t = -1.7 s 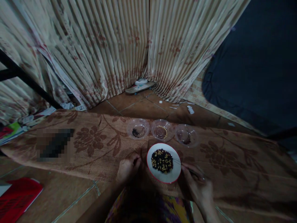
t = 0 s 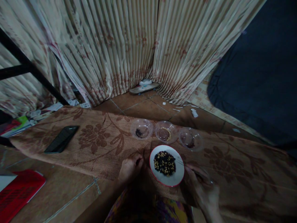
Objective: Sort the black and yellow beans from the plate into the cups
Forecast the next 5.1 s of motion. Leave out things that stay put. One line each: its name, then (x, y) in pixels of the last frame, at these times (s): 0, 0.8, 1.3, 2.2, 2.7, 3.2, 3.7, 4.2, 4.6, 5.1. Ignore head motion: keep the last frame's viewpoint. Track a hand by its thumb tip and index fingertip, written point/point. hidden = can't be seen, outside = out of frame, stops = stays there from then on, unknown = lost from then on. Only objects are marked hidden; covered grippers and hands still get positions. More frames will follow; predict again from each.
metal tweezers: (194, 172) (178, 146) (183, 156) (190, 173) (192, 173) (217, 159) (211, 165) (193, 172) (191, 172) (191, 171)
right hand: (188, 169)/(187, 168) (174, 145)/(173, 144) unknown

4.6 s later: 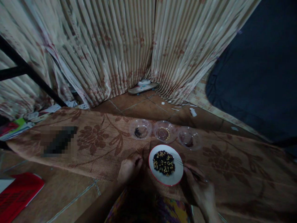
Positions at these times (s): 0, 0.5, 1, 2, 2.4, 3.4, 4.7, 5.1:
metal tweezers: (190, 171) (190, 170) (190, 171) (183, 175) (186, 175) (190, 179) (188, 175) (188, 174)
right hand: (185, 169)/(184, 167) (185, 169)/(183, 167) (185, 169)/(182, 167) (178, 175)/(175, 173) (183, 177)/(180, 174) (186, 178)/(184, 176) (186, 174)/(181, 171) (186, 173)/(181, 171)

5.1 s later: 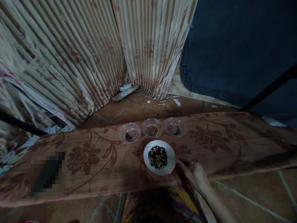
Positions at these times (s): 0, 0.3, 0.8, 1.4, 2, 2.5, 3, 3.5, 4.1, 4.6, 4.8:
metal tweezers: (180, 160) (179, 160) (182, 159) (195, 136) (188, 152) (181, 158) (181, 158) (181, 158) (196, 137) (191, 147) (182, 153)
right hand: (177, 159)/(174, 159) (176, 159)/(173, 159) (179, 159)/(176, 158) (187, 135)/(188, 135) (183, 151)/(183, 149) (179, 159)/(177, 158) (177, 159)/(176, 158) (177, 159)/(176, 159) (190, 138)/(189, 137) (185, 147)/(185, 145) (179, 154)/(178, 152)

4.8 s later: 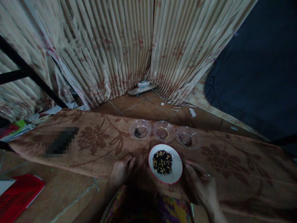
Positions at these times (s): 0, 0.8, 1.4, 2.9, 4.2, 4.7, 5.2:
metal tweezers: (191, 166) (187, 168) (191, 167) (185, 167) (187, 167) (186, 167) (174, 167)
right hand: (188, 166)/(186, 163) (184, 168)/(181, 167) (188, 167)/(186, 166) (181, 166)/(179, 164) (183, 166)/(181, 165) (182, 167)/(180, 164) (170, 165)/(167, 164)

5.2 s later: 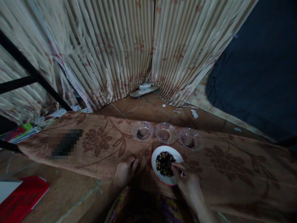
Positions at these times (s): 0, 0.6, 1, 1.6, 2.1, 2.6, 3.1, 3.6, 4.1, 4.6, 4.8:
metal tweezers: (177, 168) (192, 174) (193, 175) (192, 178) (193, 176) (192, 176) (192, 177) (191, 176) (191, 175) stops
right hand: (173, 166)/(170, 165) (188, 173)/(184, 170) (190, 174)/(188, 171) (188, 177)/(186, 173) (188, 174)/(186, 170) (188, 175)/(185, 170) (188, 176)/(186, 171) (188, 175)/(185, 171) (188, 174)/(184, 171) (186, 173)/(183, 169) (186, 172)/(183, 168)

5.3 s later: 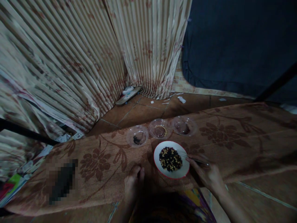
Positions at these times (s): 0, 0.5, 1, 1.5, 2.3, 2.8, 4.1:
metal tweezers: (194, 160) (193, 153) (149, 136) (165, 136) (196, 156) (194, 157) (195, 153)
right hand: (189, 160)/(187, 158) (187, 154)/(185, 152) (147, 137)/(147, 138) (160, 139)/(160, 138) (192, 159)/(193, 157) (190, 158)/(190, 157) (189, 153)/(189, 151)

